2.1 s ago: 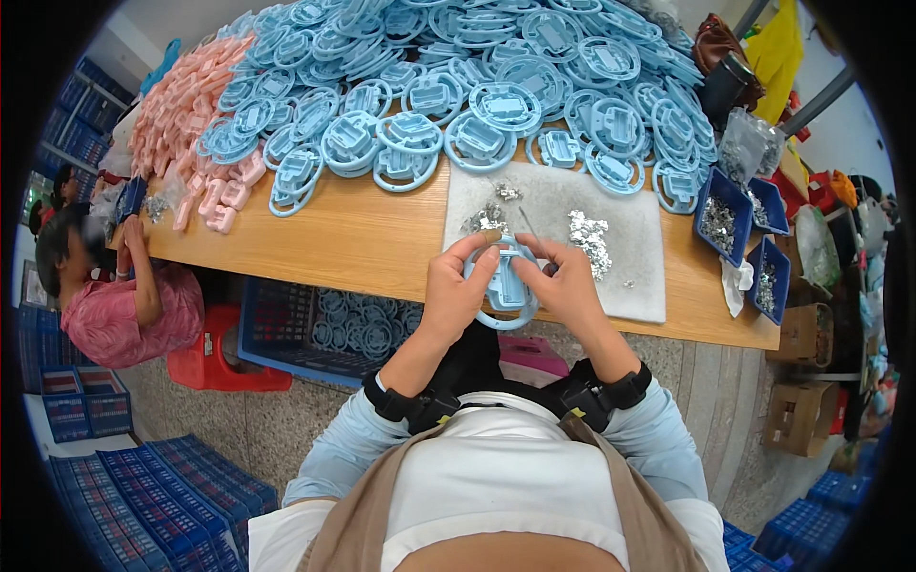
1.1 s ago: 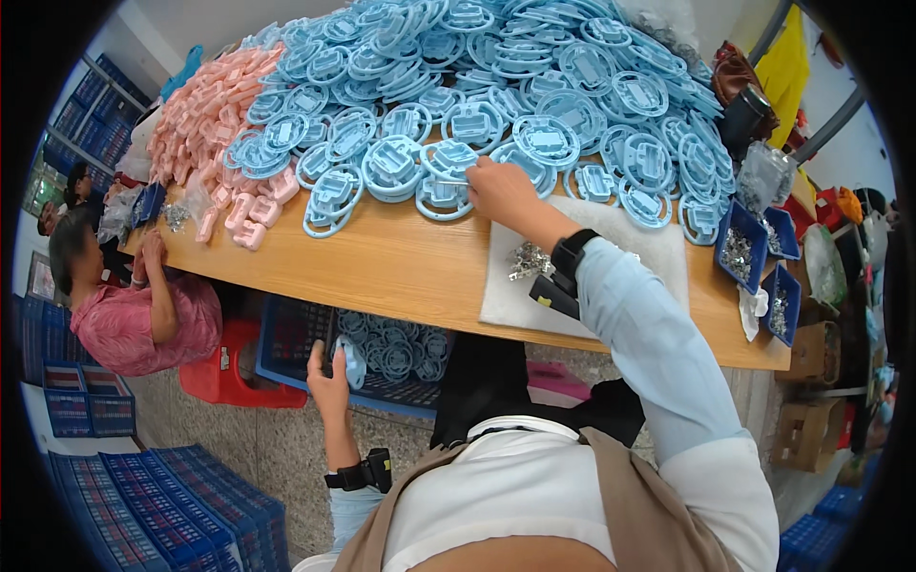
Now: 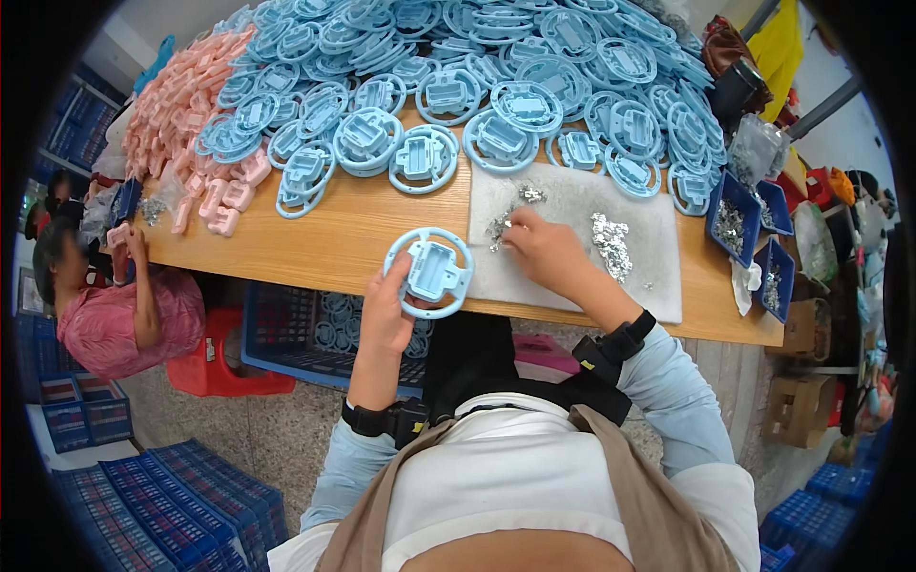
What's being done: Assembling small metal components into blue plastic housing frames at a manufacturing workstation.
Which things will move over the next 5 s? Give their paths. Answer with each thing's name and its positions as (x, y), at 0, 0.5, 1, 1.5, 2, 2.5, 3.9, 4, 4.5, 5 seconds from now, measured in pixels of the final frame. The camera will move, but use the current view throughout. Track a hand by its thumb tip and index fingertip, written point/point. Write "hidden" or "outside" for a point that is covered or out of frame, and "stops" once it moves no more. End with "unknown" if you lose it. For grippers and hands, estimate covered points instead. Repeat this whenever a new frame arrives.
light blue round plastic housing frame: (429, 272) (493, 275) (504, 280) (510, 285) (507, 287) (514, 288) (514, 284) (513, 284) (513, 284) (528, 295)
small screwdriver with dark handle: hidden (520, 222) (512, 243) (514, 263) (506, 274) (547, 268) (504, 293) (506, 296) (507, 297) (564, 290)
left hand: (404, 255)/(416, 249) (474, 251)/(484, 246) (480, 266)/(487, 254) (484, 274)/(492, 255) (484, 275)/(492, 256) (501, 263)/(496, 254) (503, 272)/(504, 264) stops
right hand: (513, 249)/(511, 241) (514, 244)/(515, 244) (515, 258)/(515, 252) (525, 273)/(511, 255) (518, 274)/(507, 255) (536, 274)/(531, 245) (531, 311)/(513, 270) (536, 311)/(516, 269) (533, 311)/(515, 269) (552, 292)/(556, 258)

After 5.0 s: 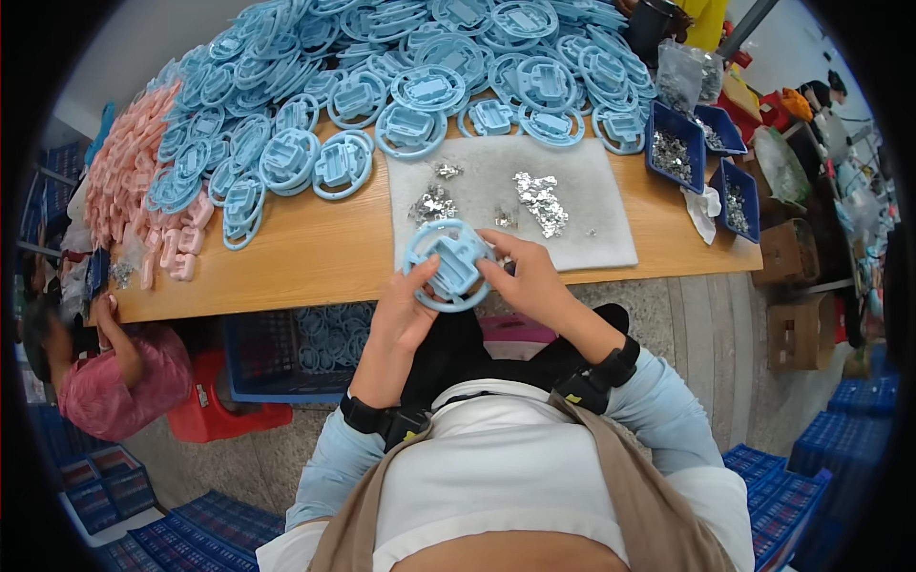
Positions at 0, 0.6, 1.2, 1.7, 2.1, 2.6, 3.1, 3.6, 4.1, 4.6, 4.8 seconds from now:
small screwdriver with dark handle: (497, 256) (535, 227) (562, 221) (561, 230) (528, 239) (527, 227) (473, 226) (466, 247) (467, 252) stops
left hand: (432, 252)/(436, 243) (438, 244)/(443, 240) (451, 257)/(452, 253) (446, 258)/(444, 255) (454, 265)/(448, 254) (450, 252)/(455, 247) (452, 250)/(455, 243) (454, 254)/(456, 245) (452, 253)/(452, 244) stops
right hand: (484, 260)/(481, 226) (545, 241)/(554, 240) (552, 228)/(555, 224) (554, 236)/(546, 233) (532, 248)/(530, 238) (527, 245)/(529, 239) (466, 236)/(472, 229) (473, 249)/(468, 236) (492, 265)/(472, 234) (500, 278)/(473, 243) (498, 284)/(474, 246)

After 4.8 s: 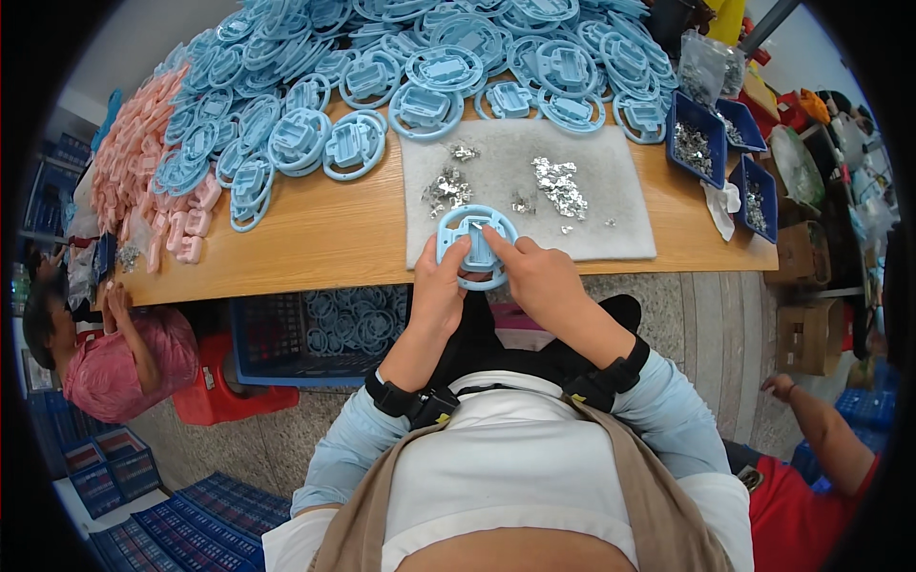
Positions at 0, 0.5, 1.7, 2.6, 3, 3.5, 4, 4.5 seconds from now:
light blue round plastic housing frame: (477, 247) (477, 246) (475, 270) (488, 256) (491, 267) (493, 269) (489, 265) (472, 263)
small screwdriver with dark handle: (482, 243) hidden (547, 188) (511, 209) (489, 229) (483, 231) (501, 228) (505, 201)
left hand: (465, 237)/(465, 228) (465, 240)/(463, 226) (463, 244)/(465, 239) (473, 217)/(477, 208) (472, 232)/(481, 216) (473, 236)/(483, 219) (466, 231)/(474, 215) (452, 226)/(460, 210)
right hand: (514, 272)/(491, 231) (507, 266)/(495, 223) (537, 207)/(538, 204) (526, 225)/(525, 218) (521, 240)/(517, 231) (523, 245)/(512, 232) (514, 238)/(499, 221) (489, 245)/(486, 216)

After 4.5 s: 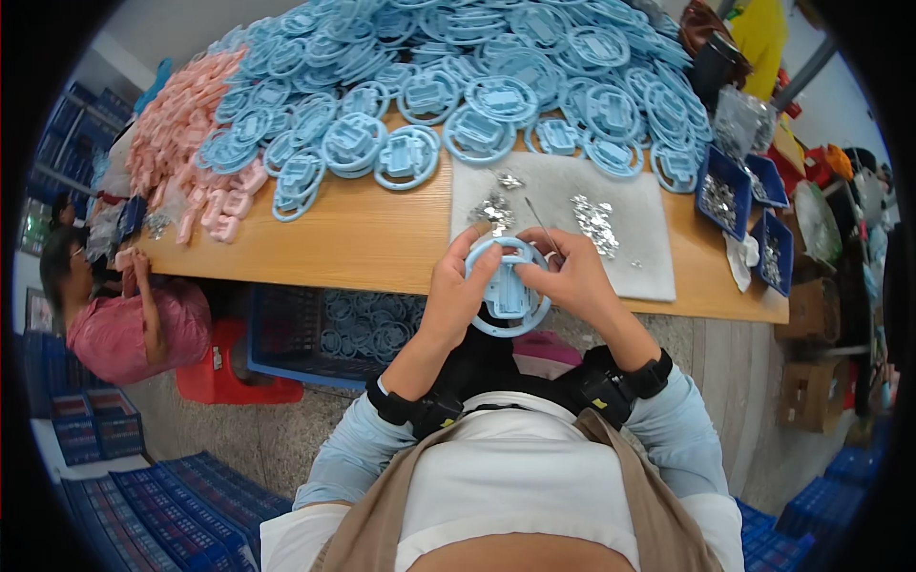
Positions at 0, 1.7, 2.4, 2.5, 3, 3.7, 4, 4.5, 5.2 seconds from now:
light blue round plastic housing frame: (299, 176) (290, 200) (443, 257) (457, 259) (475, 271) (468, 282) (479, 284) (482, 283) (480, 275)
small screwdriver with dark handle: (544, 232) (497, 247) (546, 242) (529, 239) (499, 247) (504, 253) (506, 255) (505, 253) hidden
small silver metal contact: hidden hidden (520, 247) (499, 238) (483, 243) hidden hidden hidden hidden
left hand: (493, 249)/(500, 235) (282, 169)/(275, 187) (430, 243)/(432, 241) (451, 246)/(452, 243) (466, 263)/(464, 250) (468, 272)/(466, 258) (484, 252)/(478, 255) (491, 254)/(475, 253) (477, 265)/(477, 254)
right hand: (525, 270)/(524, 244) (517, 260)/(508, 247) (529, 260)/(530, 251) (510, 249)/(511, 238) (496, 257)/(493, 244) (492, 270)/(485, 261) (506, 264)/(495, 246) (508, 259)/(502, 251) (519, 293)/(502, 262)

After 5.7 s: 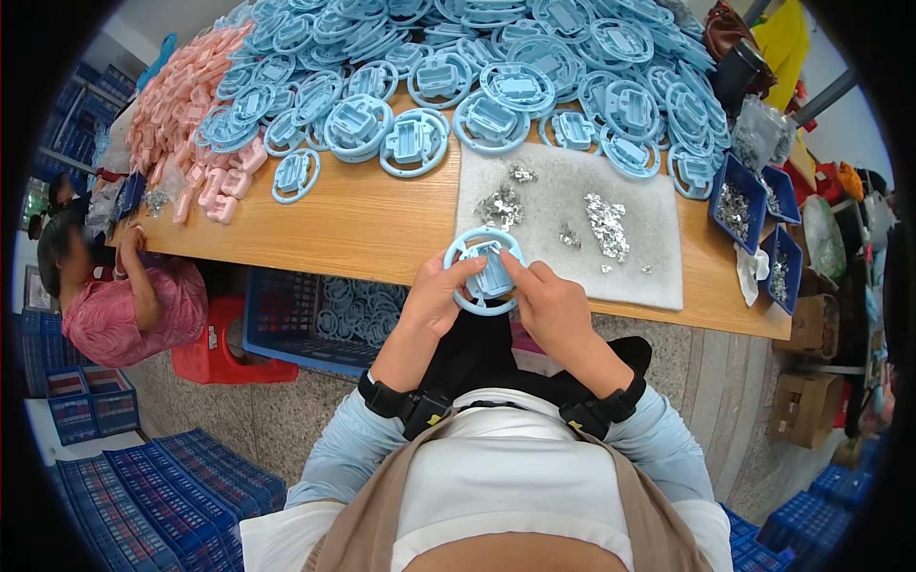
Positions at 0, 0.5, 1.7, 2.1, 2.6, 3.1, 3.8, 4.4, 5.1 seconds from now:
light blue round plastic housing frame: (485, 270) (484, 271) (489, 270) (507, 269) (477, 273) (485, 280) (485, 283) (489, 277) (492, 279)
small screwdriver with dark handle: hidden hidden hidden hidden (584, 247) (528, 254) (484, 256) hidden hidden
left hand: (482, 258)/(484, 249) (482, 260)/(483, 253) (477, 260)/(481, 250) (498, 261)/(498, 248) (479, 276)/(471, 256) (468, 266)/(475, 257) (490, 295)/(479, 270) (475, 262)/(473, 254) (482, 267)/(475, 254)
right hand: (522, 289)/(505, 255) (521, 293)/(503, 256) (522, 282)/(524, 246) (575, 268)/(583, 247) (582, 266)/(584, 263) (520, 264)/(522, 261) (505, 272)/(510, 269) (508, 292)/(507, 253) (521, 310)/(510, 263)

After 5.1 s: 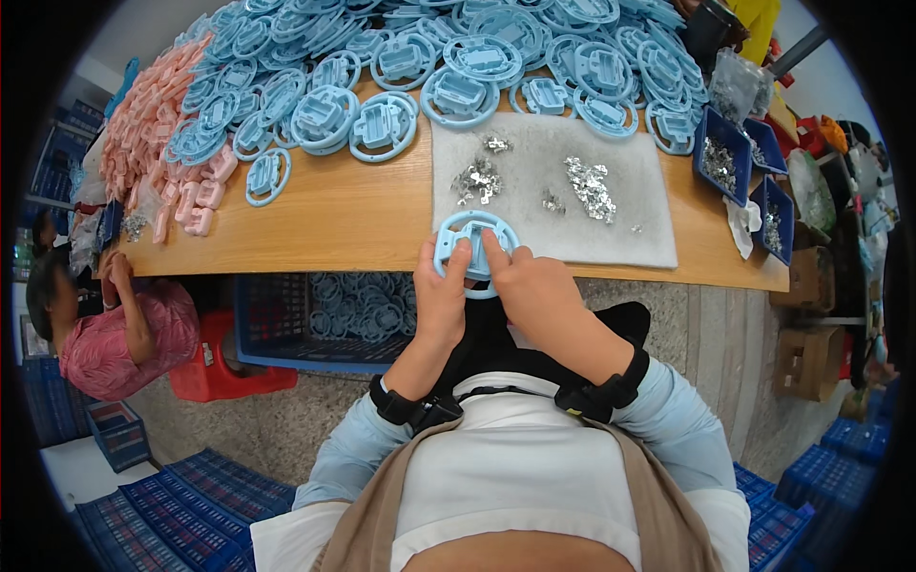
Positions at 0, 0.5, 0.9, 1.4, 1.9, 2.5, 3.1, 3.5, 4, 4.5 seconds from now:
light blue round plastic housing frame: (477, 255) (480, 252) (491, 275) (489, 272) (480, 262) (477, 266) (489, 268) stops
small screwdriver with dark handle: hidden (525, 227) (524, 240) (570, 208) (535, 194) (514, 213) (517, 250) (505, 255) (524, 247) (515, 253)
left hand: (464, 243)/(457, 232) (466, 243)/(471, 231) (478, 258)/(486, 260) (482, 245)/(485, 247) (468, 235)/(474, 236) (468, 235)/(470, 232) (480, 230)/(482, 230) (485, 230)/(486, 228) stops
right hand: (510, 283)/(493, 236) (522, 240)/(516, 214) (521, 253)/(509, 229) (565, 208)/(566, 204) (530, 216)/(542, 215) (535, 224)/(528, 216) (509, 252)/(508, 241) (509, 255)/(507, 245) (515, 252)/(515, 243) (521, 261)/(516, 251)

